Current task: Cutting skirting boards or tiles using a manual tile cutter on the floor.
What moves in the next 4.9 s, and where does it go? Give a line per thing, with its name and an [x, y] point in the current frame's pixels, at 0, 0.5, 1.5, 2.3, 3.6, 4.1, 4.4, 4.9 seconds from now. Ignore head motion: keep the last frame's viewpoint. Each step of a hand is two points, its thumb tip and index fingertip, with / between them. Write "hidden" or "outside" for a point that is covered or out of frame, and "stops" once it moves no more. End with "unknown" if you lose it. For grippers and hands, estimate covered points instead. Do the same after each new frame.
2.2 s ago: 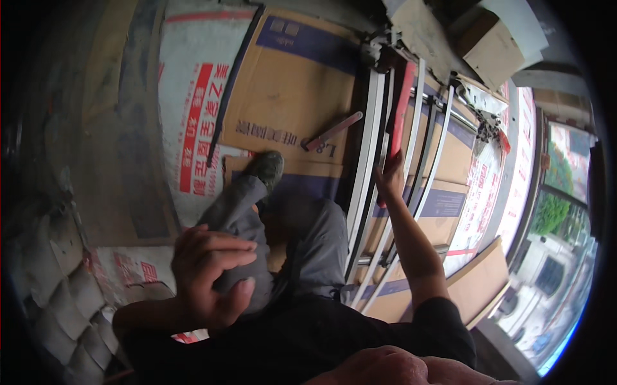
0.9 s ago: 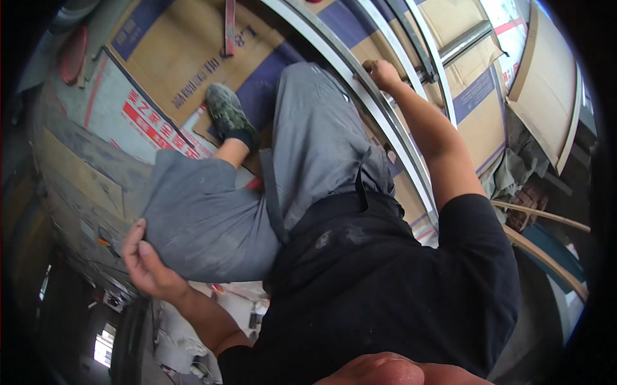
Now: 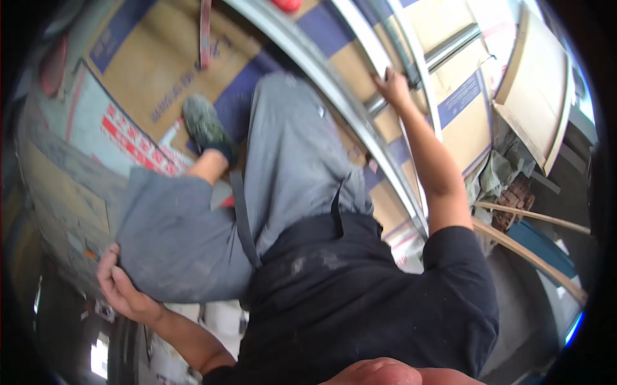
long narrow grey tile strip: [388, 72] [356, 18] [358, 21] outside outside outside outside [368, 45]
long narrow grey tile strip: [391, 34] [403, 9] [446, 8] stops
long narrow grey tile strip: [421, 67] [421, 67] [421, 67] [417, 7] hidden hidden hidden hidden
black tile cutter guide bar: [393, 37] [393, 37] [393, 37] outside outside outside outside outside
left hand: [113, 267]/[112, 247] [124, 262]/[122, 249] [128, 263]/[126, 249] [118, 253]/[119, 242] [89, 204]/[95, 200] [94, 197]/[96, 191] [91, 216]/[96, 205] [98, 235]/[99, 220]
right hand: [374, 80]/[388, 82] [418, 75]/[430, 76] [386, 79]/[388, 87] [416, 42]/[410, 47] outside [439, 51]/[440, 60] [379, 42]/[384, 41] [372, 56]/[378, 46]

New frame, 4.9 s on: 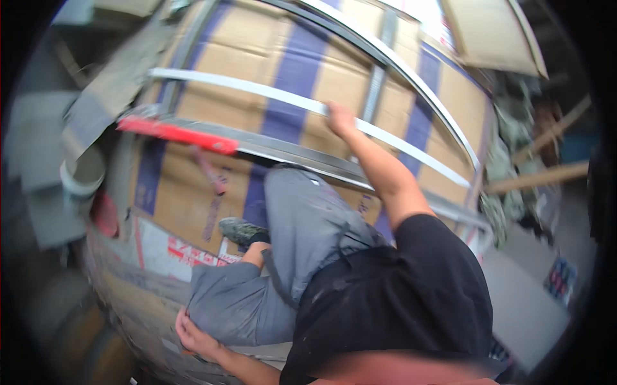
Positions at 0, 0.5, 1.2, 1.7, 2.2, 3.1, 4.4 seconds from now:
red tile cutter handle: [178, 134] [178, 134] [178, 134] [178, 134] [178, 134] [180, 118] [217, 174]
long narrow grey tile strip: [323, 109] [286, 92] [168, 249] [124, 251] [144, 256] [164, 214] [181, 180]
long narrow grey tile strip: [313, 166] [313, 166] [313, 166] [346, 170] [258, 151] [316, 201] [316, 201]
left hand: [182, 315]/[182, 307] [212, 297]/[182, 295] [182, 276]/[171, 274] [167, 284]/[163, 285] [163, 287]/[159, 291] [191, 290]/[190, 295] [177, 251]/[173, 252]
right hand: [331, 116]/[330, 104] [339, 117]/[334, 96] [339, 210]/[333, 200] [333, 174]/[340, 162] [368, 204]/[367, 197] [231, 125]/[242, 105] [267, 240]/[271, 219]

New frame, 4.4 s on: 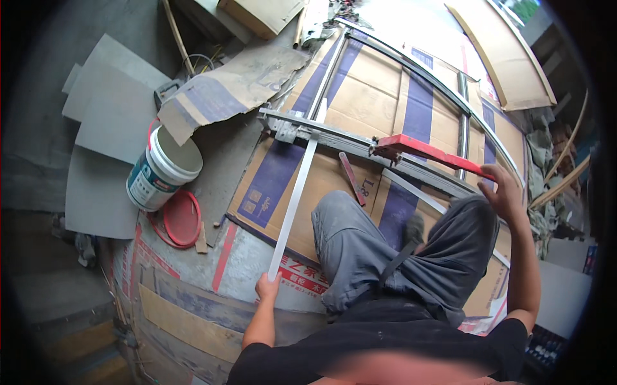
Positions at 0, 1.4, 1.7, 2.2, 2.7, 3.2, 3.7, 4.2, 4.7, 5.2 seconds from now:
long narrow grey tile strip: [294, 200] [292, 171] [293, 174] [296, 164] [287, 167] [276, 169] [282, 163] [285, 164] [291, 159] [287, 156]
left hand: [279, 276]/[270, 278] [287, 214]/[278, 215] [287, 216]/[280, 216] [288, 214]/[279, 215] [273, 223]/[265, 224] [269, 229]/[262, 230] [276, 221]/[269, 224] [272, 222]/[263, 220] [275, 216]/[265, 215] [275, 213]/[265, 213]
right hand: [483, 187]/[485, 172] [450, 185]/[462, 161] [448, 186]/[460, 162] [447, 181]/[456, 160] [446, 179]/[456, 157] stops

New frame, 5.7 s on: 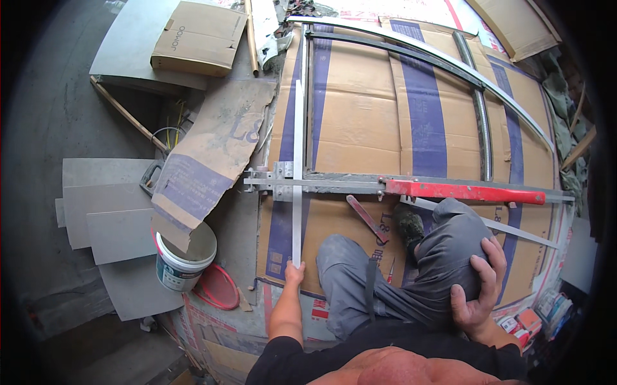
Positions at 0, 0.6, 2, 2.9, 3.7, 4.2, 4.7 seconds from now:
red tile cutter handle: [465, 193] [465, 193] [465, 193] [381, 177] [333, 178] stops
long narrow grey tile strip: [297, 199] [298, 208] [299, 196] [303, 224] stops

